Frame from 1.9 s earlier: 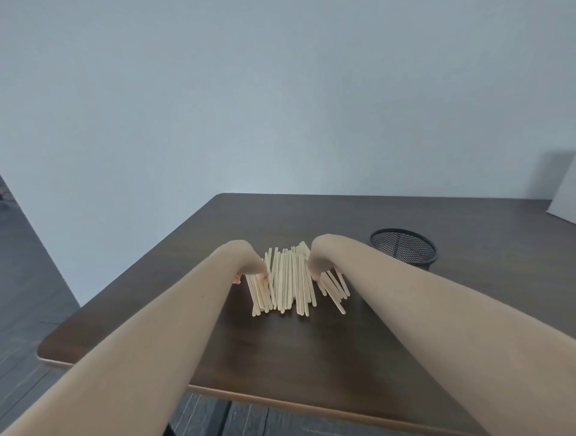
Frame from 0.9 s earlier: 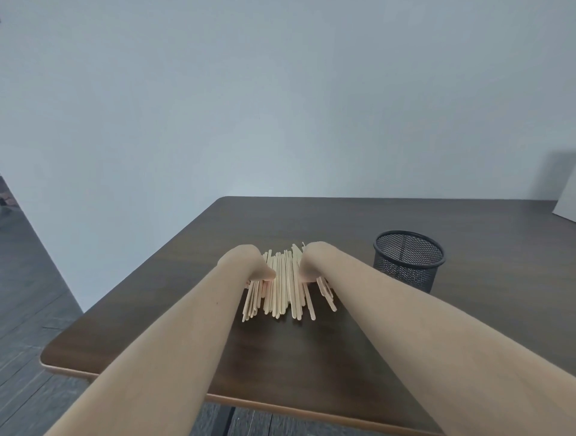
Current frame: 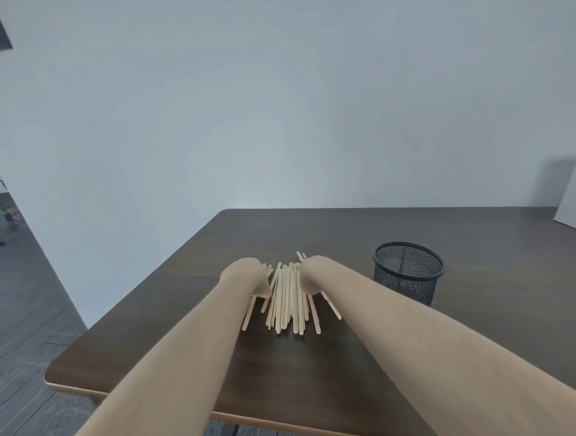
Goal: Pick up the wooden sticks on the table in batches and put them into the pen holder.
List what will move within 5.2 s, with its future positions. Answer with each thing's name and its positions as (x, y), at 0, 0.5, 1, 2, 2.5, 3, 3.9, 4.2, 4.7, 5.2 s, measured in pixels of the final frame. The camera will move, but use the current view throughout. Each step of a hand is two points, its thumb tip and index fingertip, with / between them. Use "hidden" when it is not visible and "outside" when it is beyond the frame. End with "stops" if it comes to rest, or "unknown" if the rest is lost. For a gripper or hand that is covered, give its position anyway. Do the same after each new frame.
bunch of wooden sticks: (256, 295) (253, 266) (248, 220) (385, 185) (390, 248) hidden hidden hidden hidden hidden
bunch of wooden sticks: (320, 286) (312, 248) (323, 194) (429, 184) (416, 245) (418, 251) hidden hidden hidden hidden
bunch of wooden sticks: hidden (276, 298) (276, 298) (276, 298) (276, 298) (276, 298) (276, 298) (276, 298) (269, 301) (264, 301)
left hand: (259, 288)/(254, 281) (252, 274)/(247, 276) (259, 218)/(244, 228) (390, 181)/(389, 189) (401, 181)/(395, 196) (382, 174)/(383, 185) (258, 265)/(253, 269) (282, 280)/(258, 278) (276, 284)/(262, 284) (272, 285)/(261, 285)
right hand: (313, 275)/(312, 265) (317, 260)/(321, 261) (309, 190)/(323, 217) (397, 180)/(417, 207) (398, 190)/(402, 205) (410, 183)/(400, 191) (309, 226)/(309, 237) (307, 276)/(313, 287) (301, 289)/(309, 272) (301, 284)/(305, 277)

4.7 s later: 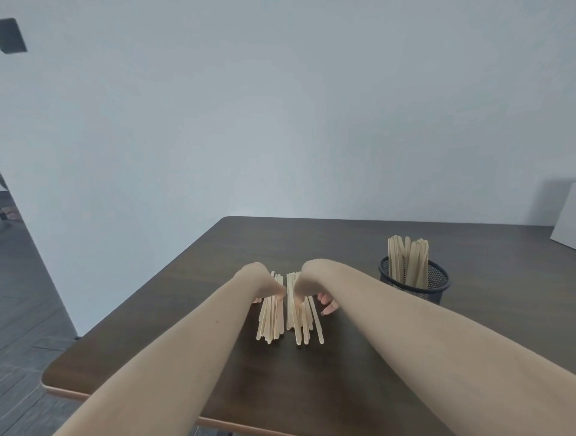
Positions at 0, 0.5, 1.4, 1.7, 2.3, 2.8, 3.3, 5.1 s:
bunch of wooden sticks: (272, 310) (267, 310) (265, 296) (256, 281) (260, 232) (372, 169) (409, 198) hidden
bunch of wooden sticks: (304, 310) (313, 311) (309, 278) (308, 277) (323, 220) (445, 175) (451, 200) hidden
left hand: (279, 293)/(265, 292) (274, 293)/(264, 294) (261, 286)/(259, 282) (256, 278)/(249, 276) (267, 218)/(258, 239) (383, 157)/(367, 174) (420, 180)/(409, 203) (291, 297)/(269, 295)
right hand: (304, 298)/(311, 282) (304, 293)/(308, 286) (305, 284)/(310, 277) (319, 289)/(313, 286) (309, 202)/(318, 227) (416, 162)/(432, 187) (424, 184)/(422, 206) (294, 303)/(303, 292)

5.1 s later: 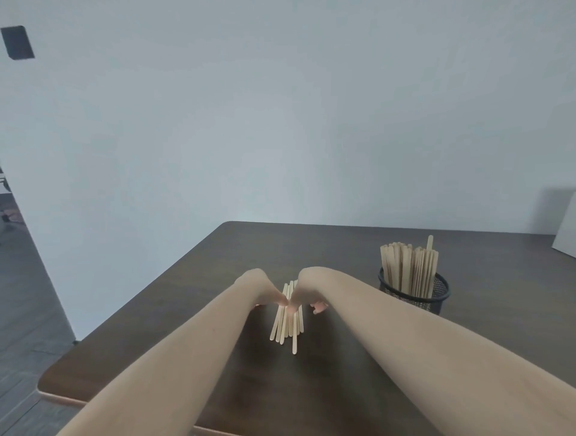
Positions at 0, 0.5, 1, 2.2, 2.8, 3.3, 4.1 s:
bunch of wooden sticks: (282, 315) (275, 314) (268, 312) (250, 252) (256, 267) (258, 256) (380, 192)
bunch of wooden sticks: (297, 316) (307, 318) (317, 319) (307, 250) (323, 265) (324, 257) (434, 192)

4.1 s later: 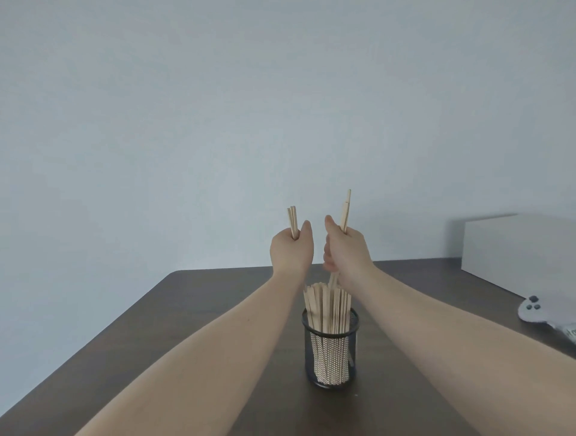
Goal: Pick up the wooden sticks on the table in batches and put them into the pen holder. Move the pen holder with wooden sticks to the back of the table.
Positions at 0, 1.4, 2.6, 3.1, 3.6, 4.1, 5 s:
black mesh pen holder: (330, 348) (330, 348) (330, 348) (330, 348) (330, 348) (330, 348) (317, 324)
left hand: (306, 225)/(295, 244) (267, 232)/(274, 242) (245, 271)/(250, 275) (249, 277)/(252, 279) (249, 278)/(252, 281) (252, 272)/(254, 274) (267, 292)/(270, 293)
right hand: (329, 219)/(338, 241) (312, 267)/(324, 254) (308, 285)/(311, 280) (327, 285)/(323, 285) (334, 250)/(331, 261) (368, 358)/(339, 320) (312, 331)/(352, 301)

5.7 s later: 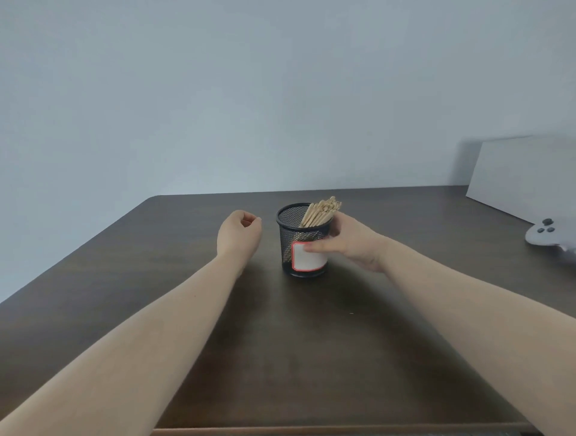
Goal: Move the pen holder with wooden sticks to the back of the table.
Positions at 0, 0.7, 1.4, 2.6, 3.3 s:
black mesh pen holder: (304, 241) (307, 210) (301, 191) (304, 182) (305, 181)
left hand: (254, 218)/(257, 221) (267, 204)/(269, 209) (265, 194)/(267, 198) (272, 192)/(274, 196) (273, 192)/(274, 196)
right hand: (306, 253)/(298, 228) (295, 209)/(313, 192) (290, 187)/(304, 175) (294, 185)/(306, 176) (296, 184)/(311, 179)

